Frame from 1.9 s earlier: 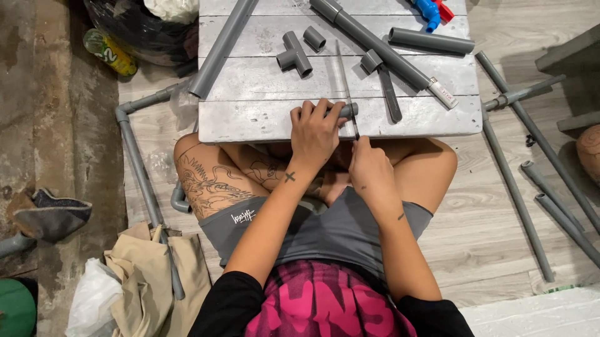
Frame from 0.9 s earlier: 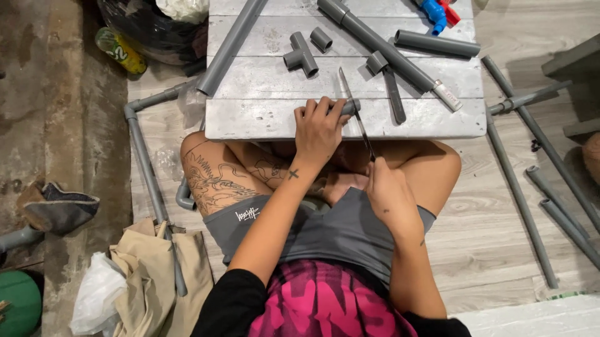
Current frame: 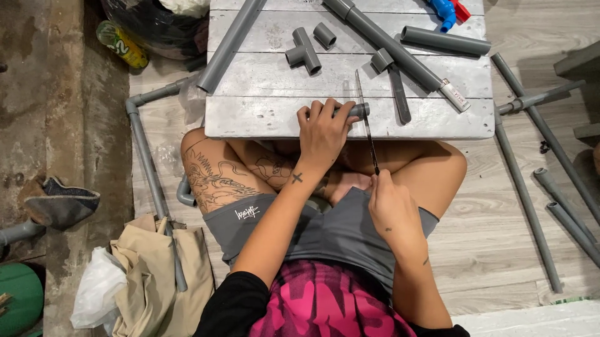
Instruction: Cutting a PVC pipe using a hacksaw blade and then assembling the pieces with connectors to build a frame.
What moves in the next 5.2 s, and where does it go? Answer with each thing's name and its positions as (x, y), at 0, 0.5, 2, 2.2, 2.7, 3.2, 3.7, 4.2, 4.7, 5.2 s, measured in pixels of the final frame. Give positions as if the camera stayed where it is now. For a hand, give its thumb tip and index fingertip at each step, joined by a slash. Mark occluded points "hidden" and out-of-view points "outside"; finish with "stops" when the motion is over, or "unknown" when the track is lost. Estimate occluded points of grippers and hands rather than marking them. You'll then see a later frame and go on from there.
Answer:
hacksaw blade: (367, 123) (366, 121) (404, 112) (371, 112) (395, 107) (508, 138) (513, 173) (381, 111) (361, 123) (360, 106)
left hand: (358, 114)/(350, 102) (355, 115)/(349, 105) (347, 119)/(342, 106) (348, 121)/(345, 106) (354, 121)/(357, 109) (380, 169)/(389, 167) (388, 184)/(393, 194) (308, 128)/(327, 109) (349, 127)/(343, 114) (348, 128)/(341, 113)
right hand: (378, 176)/(379, 190) (377, 174)/(379, 189) (404, 167)/(404, 180) (379, 169)/(381, 182) (393, 168)/(388, 182) (413, 185)/(430, 194) (407, 198)/(441, 206) (392, 168)/(385, 184) (377, 171)/(377, 186) (370, 158)/(367, 171)

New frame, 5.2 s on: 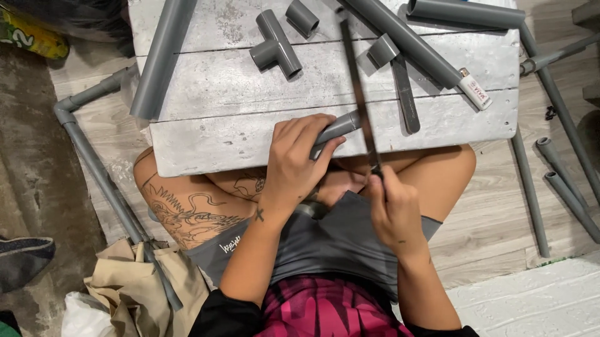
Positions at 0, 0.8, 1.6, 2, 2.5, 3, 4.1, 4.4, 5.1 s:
hacksaw blade: (360, 95) (377, 92) (325, 111) (330, 109) stops
short gray PVC pipe piece: (336, 128) (310, 112) (312, 107) (309, 109) stops
left hand: (344, 136)/(335, 117) (312, 120)/(312, 105) (322, 120)/(314, 101) (321, 120)/(313, 102) (320, 120)/(311, 103) (317, 122)/(313, 97) (318, 122)/(323, 96) stops
right hand: (372, 175)/(367, 187) (389, 162)/(375, 173) (357, 168)/(351, 179) (356, 169)/(348, 177) (356, 169)/(348, 183) (357, 169)/(346, 189) (356, 170)/(343, 189) (353, 166)/(344, 186) (352, 173)/(345, 182)

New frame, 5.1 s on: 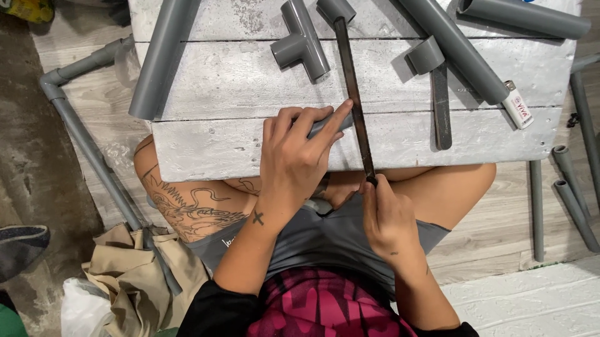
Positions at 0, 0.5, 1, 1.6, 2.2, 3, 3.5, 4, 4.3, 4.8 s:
hacksaw blade: (355, 103) (355, 106) (354, 101) (355, 105) (353, 101) (356, 98) (360, 103) (360, 93) (358, 97) (364, 84)
short gray PVC pipe piece: (333, 124) (337, 121) (339, 121) (341, 123) (339, 121) (340, 125) (341, 129) (343, 130) (342, 128) (345, 134)
left hand: (340, 126)/(351, 99) (343, 126)/(343, 105) (345, 126)/(342, 105) (344, 130)/(336, 107) (336, 128)/(336, 106) (345, 129)/(340, 110) (346, 134)/(342, 114) (351, 137)/(345, 116) (350, 135)/(344, 113) (354, 142)/(348, 121)
right hand: (370, 185)/(361, 192) (359, 190)/(367, 178) (364, 183)/(370, 181) (369, 190)/(375, 194) (369, 191)/(378, 196) (367, 189)/(370, 193) (366, 191)/(366, 195) (364, 176)/(368, 185) (362, 183)/(368, 181) (364, 171)/(365, 184)

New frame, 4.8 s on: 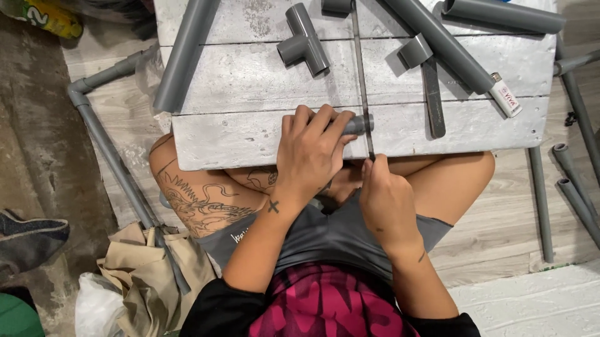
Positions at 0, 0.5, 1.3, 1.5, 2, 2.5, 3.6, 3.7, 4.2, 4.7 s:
hacksaw blade: (363, 82) (363, 92) (363, 88) (359, 82) (363, 77) (358, 78) (372, 80) (374, 82) (377, 83) (370, 99)
right hand: (368, 162)/(369, 175) (370, 168)/(374, 174) (365, 165)/(372, 175) (367, 158)/(370, 169) (366, 144)/(369, 157) (366, 145)/(371, 158) (377, 158)/(375, 172) (377, 161)/(377, 174) (375, 162)/(376, 172) (376, 176)/(376, 186)

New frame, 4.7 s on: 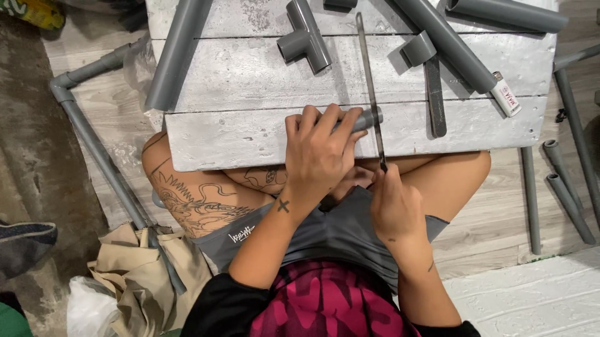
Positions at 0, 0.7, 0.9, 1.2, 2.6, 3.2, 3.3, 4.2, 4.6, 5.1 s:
hacksaw blade: (372, 95) (366, 75) (377, 77) (362, 72) (370, 109) (365, 116) (356, 87) (368, 86) (366, 85) (374, 86)
right hand: (379, 174)/(378, 184) (373, 152)/(381, 150) (376, 159)/(380, 168) (376, 149)/(380, 161) (386, 187)/(391, 181) (387, 186)/(389, 184) (379, 164)/(382, 163) (383, 168)/(383, 170) (379, 158)/(377, 171) (385, 161)/(375, 180)

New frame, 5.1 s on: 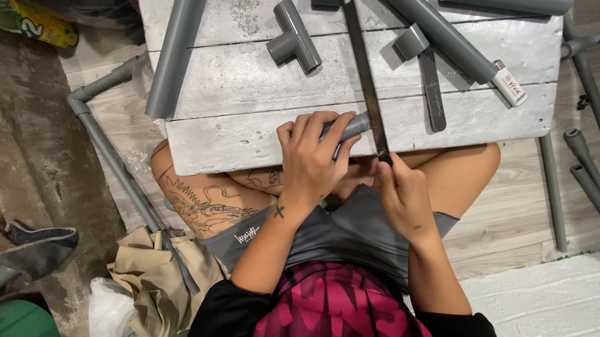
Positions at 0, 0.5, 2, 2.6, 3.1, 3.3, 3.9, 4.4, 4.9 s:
hacksaw blade: (368, 84) (455, 91) (453, 87) (377, 93) (345, 103) (344, 100) (332, 100) (338, 98) (350, 80)
short gray PVC pipe piece: (348, 128) (350, 156) (322, 162) (328, 145) (331, 142) (331, 140) (325, 137) (326, 126) (336, 129)
left hand: (360, 131)/(352, 112) (353, 157)/(363, 145) (321, 168)/(342, 165) (326, 145)/(336, 134) (336, 143)/(339, 125) (336, 142)/(339, 125) (338, 141)/(330, 123) (338, 129)/(326, 110) (347, 134)/(338, 115)
right hand: (381, 159)/(373, 179) (384, 165)/(403, 173) (374, 155)/(398, 182) (377, 174)/(364, 193) (360, 177)/(358, 185) (359, 175)/(357, 181) (354, 175)/(356, 185) (355, 176)/(358, 187) (356, 164)/(363, 162)

